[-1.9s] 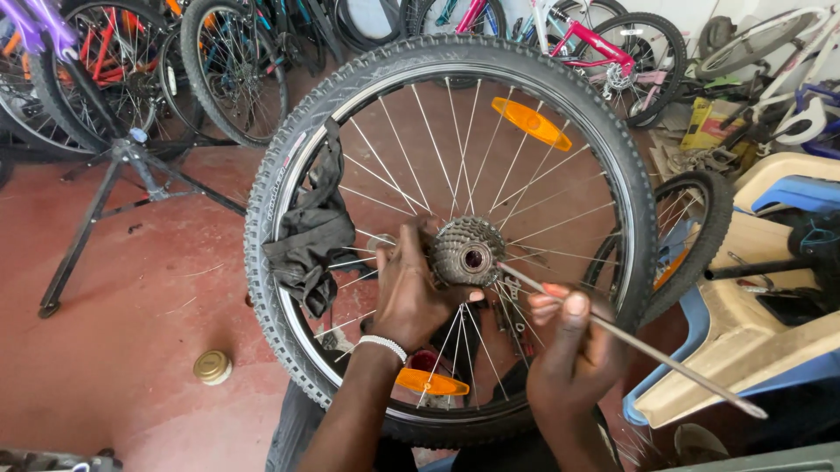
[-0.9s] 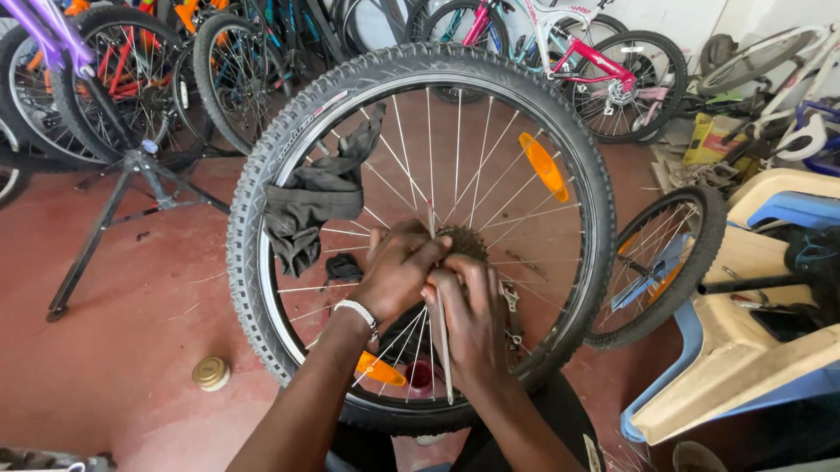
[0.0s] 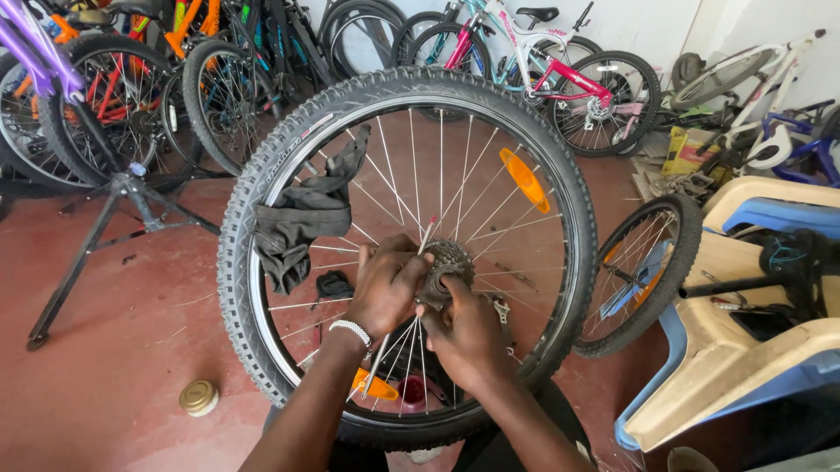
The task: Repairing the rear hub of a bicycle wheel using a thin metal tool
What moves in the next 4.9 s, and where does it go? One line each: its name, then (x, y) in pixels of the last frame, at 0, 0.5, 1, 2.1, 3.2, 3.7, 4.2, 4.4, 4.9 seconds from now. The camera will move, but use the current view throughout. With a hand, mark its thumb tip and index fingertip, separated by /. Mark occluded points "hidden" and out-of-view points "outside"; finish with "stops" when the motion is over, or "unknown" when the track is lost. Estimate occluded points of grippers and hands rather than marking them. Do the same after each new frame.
bicycle wheel with sprockets and orange reflectors: (408, 258) (410, 247) (430, 245) (428, 239) (421, 243) (414, 247) stops
thin metal rod tool: (396, 309) (394, 284) (402, 245) (377, 301) (375, 300) (363, 312) stops
dark grey rag: (306, 219) (305, 205) (376, 159) (375, 159) (356, 154) (363, 245) (387, 172) (397, 203) (410, 218)
left hand: (426, 258)/(419, 292) (423, 238)/(419, 267) (435, 224)/(417, 250) (375, 244)/(380, 273) (386, 253)/(387, 302) (387, 257)/(395, 292) (369, 256)/(387, 291) (368, 253)/(390, 288) (380, 259)/(385, 307)
right hand: (426, 314)/(438, 284) (485, 282)/(511, 258) (440, 343)/(469, 313) (453, 317)/(476, 298) (395, 174)/(394, 151) (358, 233)/(362, 227) (411, 152)/(421, 140) (430, 212)/(421, 208) (437, 258)/(427, 250)

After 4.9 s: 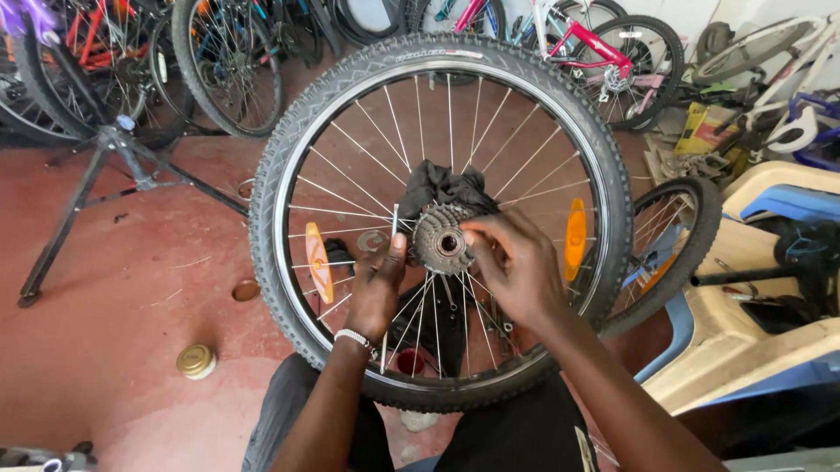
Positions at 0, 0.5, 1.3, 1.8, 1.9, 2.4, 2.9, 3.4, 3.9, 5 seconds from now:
thin metal rod tool: (388, 288) (397, 286) (397, 299) (403, 306) (404, 311) (554, 300) (534, 267) (530, 265) (532, 277) (540, 286)
dark grey rag: (442, 191) (458, 185) stops
left hand: (407, 235)/(410, 286) (407, 238)/(403, 292) (405, 238)/(403, 294) (397, 233)/(426, 247) (401, 232)/(428, 270) (440, 271)/(426, 288) (441, 272)/(413, 274) stops
right hand: (472, 238)/(461, 228) (455, 270)/(453, 251) (453, 280)/(455, 247) (410, 341)/(417, 302) (404, 342)/(414, 292) (540, 284)/(520, 266) (507, 262)/(498, 250) (501, 261)/(494, 252) (503, 271)/(495, 258) (510, 270)/(512, 261)

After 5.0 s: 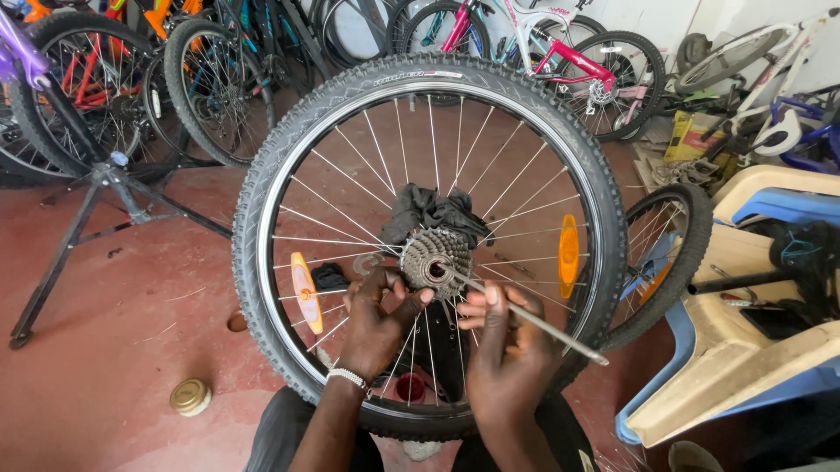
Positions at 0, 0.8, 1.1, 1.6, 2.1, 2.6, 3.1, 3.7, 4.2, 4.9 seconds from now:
bicycle wheel with sprockets and orange reflectors: (429, 249) (423, 247) (419, 244) (418, 236) (393, 226) (430, 237) (419, 237) stops
thin metal rod tool: (521, 312) (486, 240) (483, 246) (471, 315) (534, 343) (560, 328) (576, 288) (551, 324) (479, 341) (532, 343)
dark grey rag: (433, 214) (427, 208) (424, 206) (426, 204) (424, 201) (475, 238) stops
left hand: (429, 300)/(402, 303) (427, 298)/(398, 299) (425, 296)/(396, 287) (433, 295)/(400, 262) (421, 284)/(404, 249) (420, 272)/(424, 243) (437, 316)/(410, 224) (442, 312)/(413, 230) stops
right hand: (490, 298)/(492, 288) (464, 240)/(458, 250) (461, 254)/(458, 253) (455, 305)/(444, 281) (510, 324)/(498, 313) (536, 314)/(513, 312) (563, 277)/(535, 269) (520, 303)/(509, 297) (453, 324)/(449, 302) (498, 325)/(491, 312)

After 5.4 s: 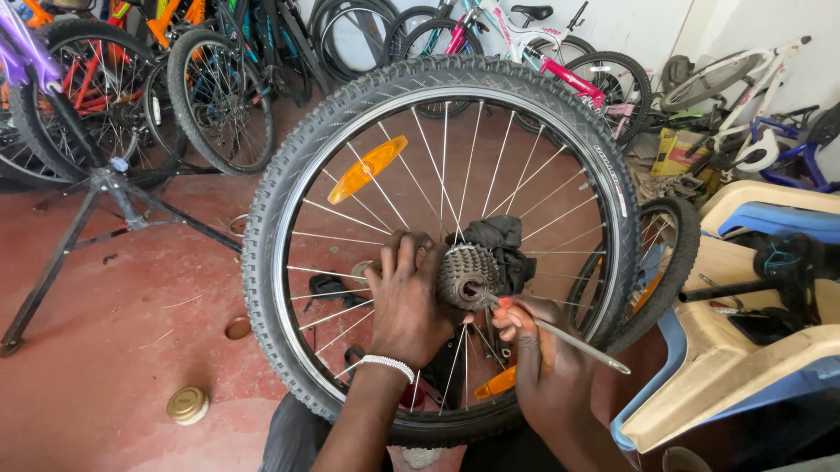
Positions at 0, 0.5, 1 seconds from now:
thin metal rod tool: (547, 328) (543, 310) (555, 308)
right hand: (515, 319)/(509, 301) (518, 312)/(506, 296) (528, 305)/(514, 294)

